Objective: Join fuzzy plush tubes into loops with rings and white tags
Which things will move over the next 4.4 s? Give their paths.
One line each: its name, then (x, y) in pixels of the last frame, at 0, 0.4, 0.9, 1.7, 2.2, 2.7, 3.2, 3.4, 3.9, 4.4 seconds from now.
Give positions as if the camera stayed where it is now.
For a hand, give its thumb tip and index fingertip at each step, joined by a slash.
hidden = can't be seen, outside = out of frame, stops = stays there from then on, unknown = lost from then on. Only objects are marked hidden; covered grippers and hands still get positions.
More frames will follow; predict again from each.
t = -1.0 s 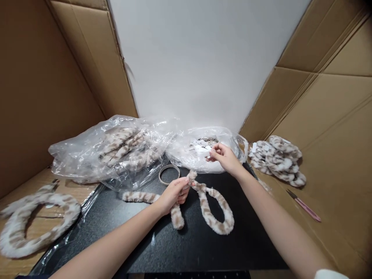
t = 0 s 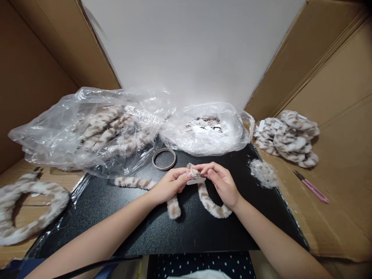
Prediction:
fuzzy white and brown plush tube: (163, 192) (166, 194) (166, 195) (166, 198) (167, 197) (170, 199) (168, 202) stops
white tag with small ring: (196, 181) (194, 183) (193, 187) (191, 188) (194, 182) (193, 183) (197, 185) (193, 181) (193, 166) (187, 169)
left hand: (194, 174)/(195, 180) (196, 176)/(195, 184) (195, 177)/(195, 183) (197, 180)/(195, 187) (196, 177)/(193, 185) (197, 177)/(195, 171) (196, 176)/(188, 190) (195, 173)/(192, 185) (196, 181)/(198, 180) (196, 174)/(189, 175)
right hand: (205, 173)/(202, 177) (195, 178)/(195, 172) (193, 180)/(192, 177) (195, 178)/(196, 180) (196, 178)/(198, 173) (200, 175)/(202, 169) (198, 176)/(200, 172) (194, 182)/(195, 178) (200, 179)/(197, 173) (199, 181)/(196, 180)

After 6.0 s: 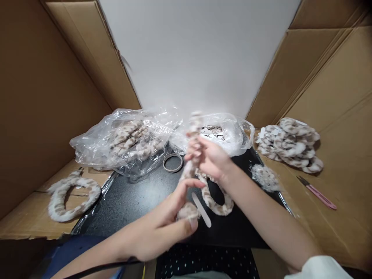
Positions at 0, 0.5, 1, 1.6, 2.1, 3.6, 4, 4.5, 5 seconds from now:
fuzzy white and brown plush tube: (189, 167) (210, 173) (199, 177) (200, 177) (198, 177) (200, 182) (199, 181) (195, 178) (194, 176)
white tag with small ring: (201, 210) (196, 165) (200, 167) (203, 169) (202, 168) (205, 172) (204, 168) (201, 163) (198, 160)
left hand: (194, 217)/(202, 186) (192, 164)/(192, 160) (194, 171)/(194, 170) (197, 174)/(200, 172) (198, 176)/(200, 173) (204, 177)/(206, 178) (204, 174)/(205, 175) (200, 172)/(203, 168) (197, 169)/(199, 167)
right hand: (193, 133)/(187, 140) (237, 149)/(238, 145) (210, 171)/(202, 168) (204, 175)/(201, 172) (201, 178)/(200, 177) (204, 177)/(200, 175) (208, 177)/(203, 173) (204, 175)/(204, 173) (203, 175)/(201, 173)

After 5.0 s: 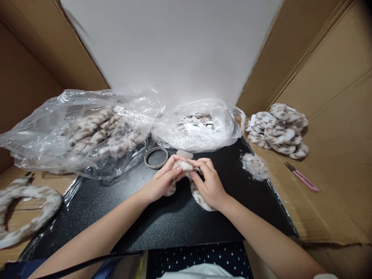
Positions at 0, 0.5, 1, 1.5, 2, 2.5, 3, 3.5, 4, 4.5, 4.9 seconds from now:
fuzzy white and brown plush tube: (181, 174) (182, 176) (185, 179) (187, 182) (187, 183) (188, 185) (187, 185) (187, 186) (187, 183) (189, 189) (186, 194)
white tag with small ring: (184, 154) hidden hidden hidden hidden hidden hidden (174, 174) hidden hidden hidden
left hand: (184, 166)/(186, 163) (179, 159)/(180, 163) (189, 176)/(192, 176) (189, 178)/(193, 168) (187, 168)/(185, 168) (186, 172)/(185, 167) (186, 171)/(185, 171) (183, 171)/(184, 174) (184, 168)/(180, 168) (186, 164)/(186, 177) (190, 173)/(189, 184)
right hand: (192, 171)/(188, 169) (196, 163)/(196, 164) (199, 160)/(200, 162) (196, 163)/(198, 165) (195, 164)/(197, 167) (193, 165)/(195, 168) (192, 166)/(195, 168) (192, 166)/(195, 168) (195, 163)/(197, 166) (196, 164)/(199, 167) (189, 172)/(194, 172)

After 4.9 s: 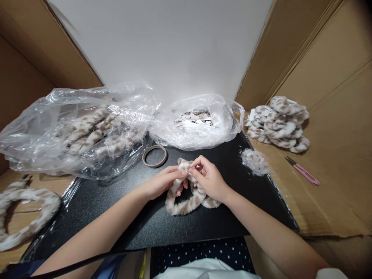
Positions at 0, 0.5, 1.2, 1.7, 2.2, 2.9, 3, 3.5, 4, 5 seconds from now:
fuzzy white and brown plush tube: (185, 191) (184, 193) (186, 187) (185, 181) (186, 182) (188, 186) (188, 186) (186, 190) (187, 189) (189, 185)
left hand: (188, 171)/(187, 182) (190, 171)/(188, 181) (185, 166)/(180, 178) (182, 163)/(178, 171) (181, 163)/(178, 172) (186, 168)/(183, 179) (188, 171)/(185, 181) (187, 171)/(181, 189) (185, 169)/(182, 197) (190, 177)/(187, 192)
right hand: (187, 170)/(192, 170) (187, 169)/(192, 170) (191, 166)/(197, 167) (195, 163)/(195, 168) (190, 170)/(190, 181) (194, 166)/(191, 181) (192, 167)/(191, 182) (190, 171)/(192, 183) (192, 168)/(198, 181) (198, 158)/(204, 171)

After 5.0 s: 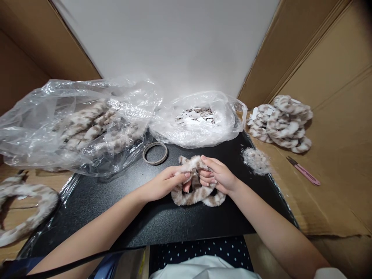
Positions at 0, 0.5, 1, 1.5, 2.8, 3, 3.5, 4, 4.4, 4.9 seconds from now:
fuzzy white and brown plush tube: (191, 183) (189, 186) (191, 185) (189, 185) (189, 189) (190, 191) (192, 182) (192, 182) (192, 183) (193, 180)
left hand: (192, 176)/(189, 190) (187, 165)/(189, 181) (192, 178)/(188, 184) (183, 165)/(175, 183) (184, 166)/(180, 186) (186, 171)/(183, 189) (187, 164)/(178, 178) (189, 172)/(182, 165) (191, 171)/(189, 180) (186, 172)/(184, 179)
right hand: (201, 156)/(206, 169) (194, 164)/(197, 176) (197, 161)/(201, 175) (195, 165)/(203, 177) (196, 172)/(210, 183) (196, 171)/(212, 182) (200, 165)/(210, 175) (195, 165)/(205, 177) (193, 164)/(202, 178) (196, 160)/(210, 175)

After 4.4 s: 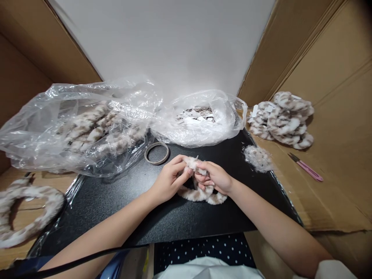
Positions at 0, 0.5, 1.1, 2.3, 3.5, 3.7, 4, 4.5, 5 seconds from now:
fuzzy white and brown plush tube: (194, 181) (194, 178) (193, 185) (193, 182) (187, 185) (187, 186) (187, 185) (186, 189) (186, 188)
left hand: (192, 169)/(191, 178) (188, 171)/(186, 178) (193, 177)/(191, 171) (189, 169)/(184, 168) (187, 165)/(183, 165) (188, 166)/(184, 166) (187, 166)/(183, 166) (186, 167)/(184, 169) (184, 170)/(184, 171)
right hand: (194, 163)/(204, 176) (198, 158)/(211, 173) (194, 166)/(202, 177) (203, 156)/(196, 164) (193, 164)/(198, 167) (191, 165)/(199, 166) (196, 160)/(202, 163) (192, 175)/(189, 170) (189, 179)/(196, 173)

